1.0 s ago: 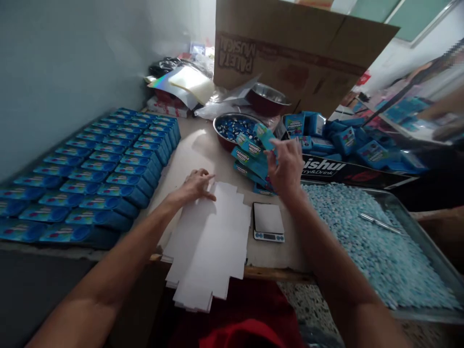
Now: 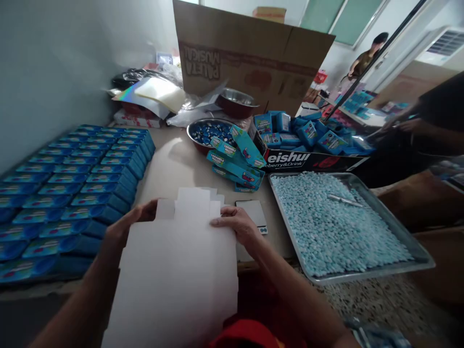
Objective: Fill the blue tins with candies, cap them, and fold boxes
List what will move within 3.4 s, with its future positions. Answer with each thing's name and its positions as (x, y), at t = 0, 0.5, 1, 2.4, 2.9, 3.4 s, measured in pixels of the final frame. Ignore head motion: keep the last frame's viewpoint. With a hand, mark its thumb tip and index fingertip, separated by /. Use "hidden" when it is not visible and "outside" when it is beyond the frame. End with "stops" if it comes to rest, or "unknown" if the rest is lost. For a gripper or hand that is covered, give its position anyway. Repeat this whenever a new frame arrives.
white die-cut box blank: (178, 276) (187, 276) (201, 270) (201, 277) (210, 280) hidden
left hand: (144, 205)/(163, 203) (165, 223)/(171, 219) (178, 212)/(174, 215) (177, 231)/(182, 213) (186, 235)/(179, 217) unknown
right hand: (214, 222)/(216, 217) (206, 216)/(203, 221) (199, 216)/(197, 210) (194, 229)/(192, 220) unknown

